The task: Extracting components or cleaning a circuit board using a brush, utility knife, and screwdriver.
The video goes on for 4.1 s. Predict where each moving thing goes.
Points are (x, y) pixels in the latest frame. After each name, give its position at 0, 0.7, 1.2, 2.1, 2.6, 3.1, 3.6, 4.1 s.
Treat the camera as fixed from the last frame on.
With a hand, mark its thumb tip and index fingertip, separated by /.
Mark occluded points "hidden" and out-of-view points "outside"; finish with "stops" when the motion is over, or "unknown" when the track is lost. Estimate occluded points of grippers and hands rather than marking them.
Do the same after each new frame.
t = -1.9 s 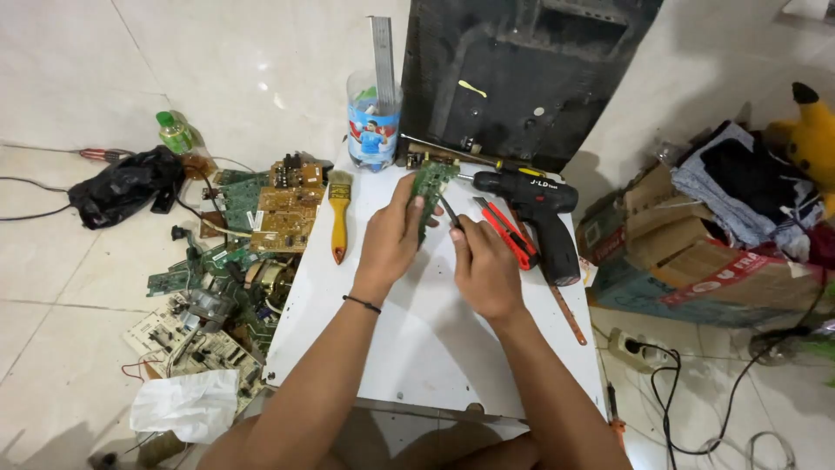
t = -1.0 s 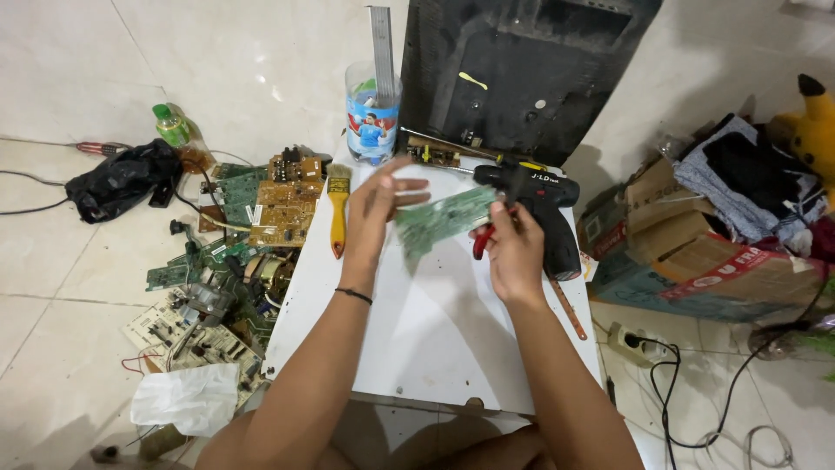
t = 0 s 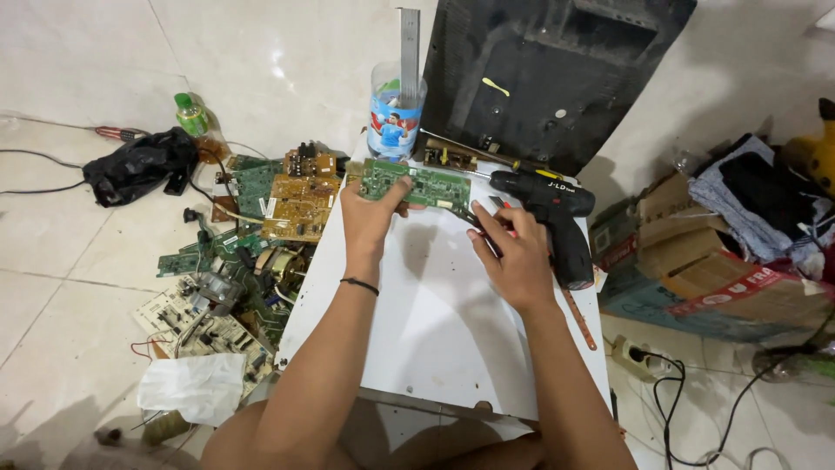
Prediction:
narrow green circuit board: (417, 187) (410, 193) (411, 193) (429, 207) (367, 195) (364, 193) (375, 199) (388, 207)
red-handled needle-nose pliers: (483, 231) (455, 239) (457, 248) (487, 232) (483, 236) (480, 229) (497, 229) (497, 262)
yellow paintbrush: (352, 180) (352, 180) (352, 180) (352, 180) (352, 180) (352, 180) (412, 184) (494, 224)
left hand: (412, 181)/(402, 185) (408, 173)/(423, 217) (418, 177)/(418, 222) (437, 186)/(433, 204) (378, 163)/(394, 183) (376, 214)/(347, 201) (386, 197)/(377, 185) (420, 187)/(428, 190)
right hand: (468, 235)/(472, 207) (449, 242)/(464, 227) (460, 254)/(461, 241) (472, 233)/(474, 220) (463, 239)/(468, 226) (467, 238)/(475, 220) (473, 236)/(485, 203) (483, 223)/(493, 210)

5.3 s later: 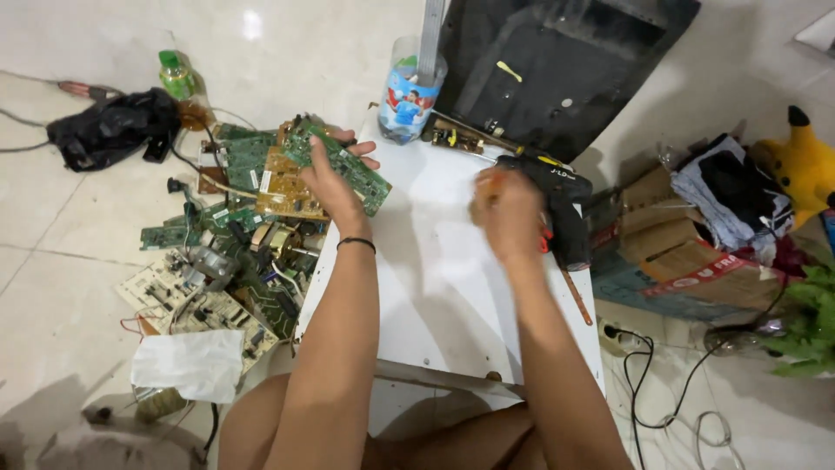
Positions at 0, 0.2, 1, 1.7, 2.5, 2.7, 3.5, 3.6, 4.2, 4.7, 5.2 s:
narrow green circuit board: (338, 164) (337, 170) (360, 162) (415, 202) (417, 210) (413, 209) (419, 209) (420, 210) (423, 212) (432, 228) (437, 235)
yellow paintbrush: (492, 191) (488, 172) (575, 176) (526, 201) (547, 191) (540, 201) (551, 201) (555, 199) (554, 194) (559, 187) (553, 191)
left hand: (308, 132)/(347, 132) (307, 138)/(343, 137) (336, 127)/(375, 129) (411, 147)/(438, 209) (418, 160)/(438, 223) (418, 160)/(429, 203) (422, 162)/(439, 223) (423, 163)/(441, 224) (426, 158)/(449, 201) (436, 196)/(434, 197) (430, 201)/(433, 207)
right hand: (481, 183)/(478, 185) (458, 169)/(461, 162) (534, 164)/(535, 166) (474, 215)/(465, 211) (491, 199)/(488, 190) (511, 193)/(491, 189) (483, 199)/(475, 193) (504, 192)/(487, 187) (566, 180)/(538, 181) (557, 182)/(553, 178) (524, 190)/(527, 179)

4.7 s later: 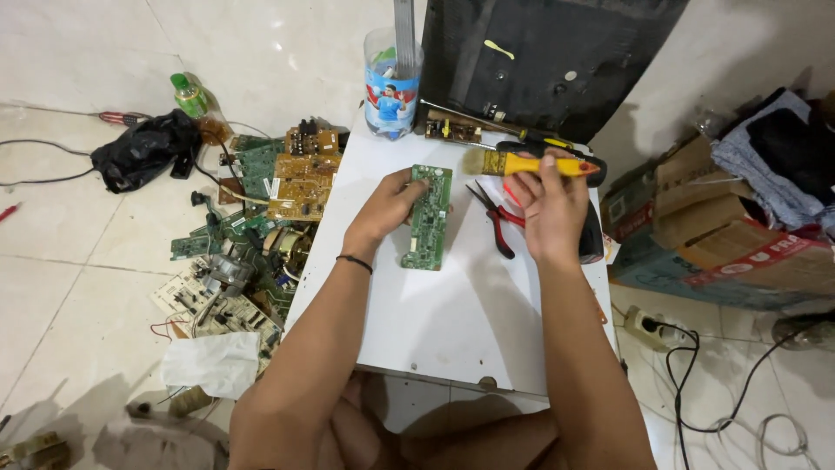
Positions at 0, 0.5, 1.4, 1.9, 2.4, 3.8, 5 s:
narrow green circuit board: (427, 218) (434, 224) (441, 225) (447, 239) (448, 243) (450, 244) (434, 201)
yellow paintbrush: (528, 164) (495, 174) (523, 172) (499, 197) (492, 200) (491, 202) (526, 172)
left hand: (425, 184)/(428, 184) (421, 189)/(428, 195) (432, 191)/(436, 194) (444, 196)/(442, 198) (441, 192)/(444, 189) (446, 187)/(452, 190) (428, 175)/(423, 173)
right hand: (554, 154)/(551, 150) (508, 168)/(513, 156) (535, 162)/(538, 158) (461, 191)/(459, 184) (458, 193)/(458, 187) (458, 184)/(450, 181) (523, 158)/(517, 141)

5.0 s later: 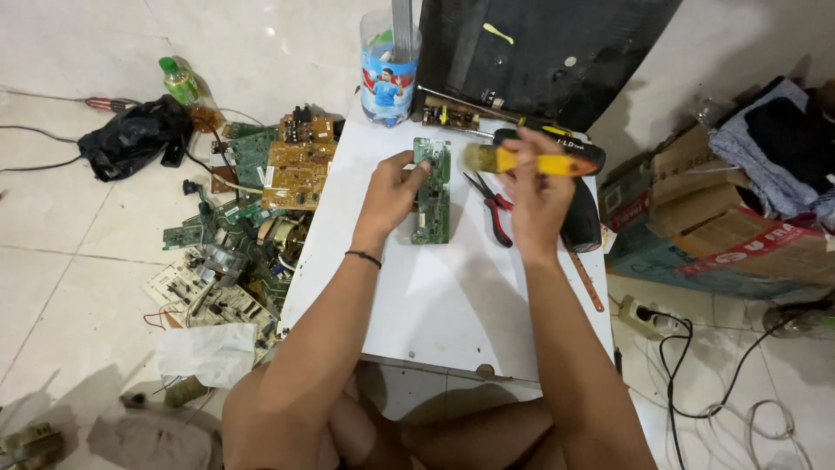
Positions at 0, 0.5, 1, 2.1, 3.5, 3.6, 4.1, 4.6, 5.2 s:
narrow green circuit board: (432, 191) (411, 178) (407, 176) (413, 176) (413, 189) (415, 190) (410, 192) (409, 190) (416, 202)
yellow paintbrush: (527, 162) (463, 199) (468, 192) (510, 166) (505, 161) (466, 188) (458, 199) (456, 200) (500, 165)
left hand: (426, 164)/(421, 162) (400, 152)/(402, 152) (390, 149)/(392, 150) (407, 145)/(401, 143) (410, 143)/(437, 157) (410, 146)/(435, 160) (404, 152)/(405, 167) (414, 142)/(411, 161) (418, 156)/(439, 196)
right hand: (524, 147)/(518, 130) (449, 195)/(438, 193) (451, 189)/(439, 179) (507, 154)/(507, 141) (479, 162)/(488, 143) (444, 191)/(445, 174) (458, 188)/(443, 182) (449, 191)/(438, 184) (482, 164)/(480, 150)

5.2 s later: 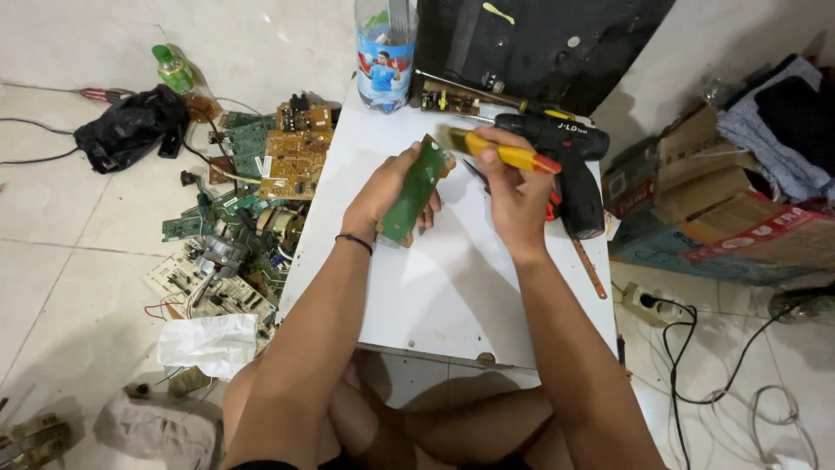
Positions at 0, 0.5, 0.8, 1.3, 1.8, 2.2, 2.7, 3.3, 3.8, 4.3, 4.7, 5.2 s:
narrow green circuit board: (415, 191) (409, 196) (413, 192) (421, 195) (427, 201) (438, 216) (434, 212) (437, 171) (432, 181) (430, 172) (427, 158) (408, 147)
yellow paintbrush: (500, 150) (501, 147) (503, 151) (538, 159) (502, 169) (497, 171) (499, 170) (530, 154) (510, 159) (525, 146) (510, 151) (501, 162)
left hand: (416, 143)/(438, 184) (419, 146)/(433, 186) (420, 146)/(434, 189) (437, 150)/(444, 183) (451, 159)/(454, 186) (441, 157)/(445, 174) (439, 148)/(444, 165) (447, 159)/(451, 175) (433, 166)/(433, 182) (426, 154)/(429, 162) (429, 166)/(430, 156) (408, 149)/(405, 139)
right hand: (481, 149)/(479, 135) (504, 136)/(498, 123) (490, 144)/(489, 132) (563, 123)/(534, 138) (470, 162)/(468, 160) (466, 167)/(462, 161) (467, 161)/(462, 161) (536, 123)/(499, 138) (495, 143)/(486, 145) (513, 136)/(510, 124) (500, 146)/(500, 127) (486, 154)/(480, 151)

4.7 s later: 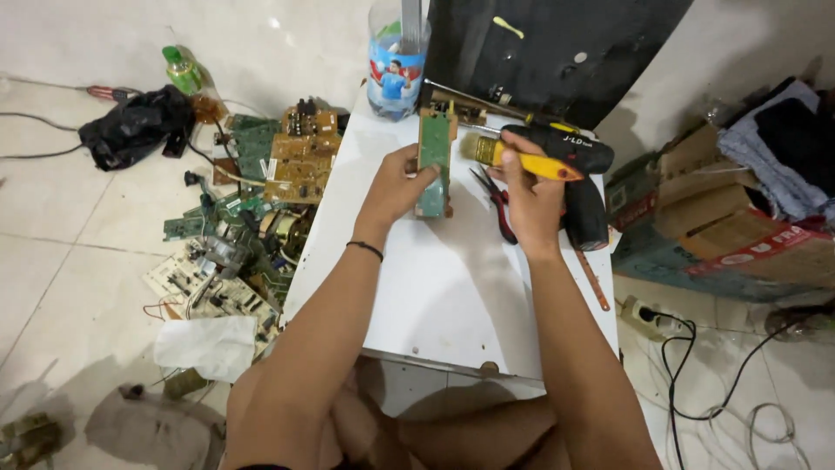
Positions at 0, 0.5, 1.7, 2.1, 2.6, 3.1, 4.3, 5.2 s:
narrow green circuit board: (434, 162) (416, 151) (432, 150) (421, 146) (425, 150) (441, 169) (448, 196) (442, 190)
yellow paintbrush: (518, 158) (509, 169) (511, 163) (527, 154) (528, 154) (534, 155) (528, 159) (535, 155)
left hand: (436, 170)/(437, 160) (416, 152)/(413, 142) (434, 154)/(432, 151) (421, 151)/(421, 145) (423, 140)/(418, 128) (456, 178)/(456, 171) (452, 204)/(457, 195) (449, 193)/(447, 191)
right hand: (508, 153)/(508, 134) (495, 160)/(488, 156) (494, 152)/(494, 139) (533, 143)/(518, 135) (540, 136)/(517, 132) (539, 141)/(536, 140) (507, 150)/(515, 135) (529, 146)/(544, 139)

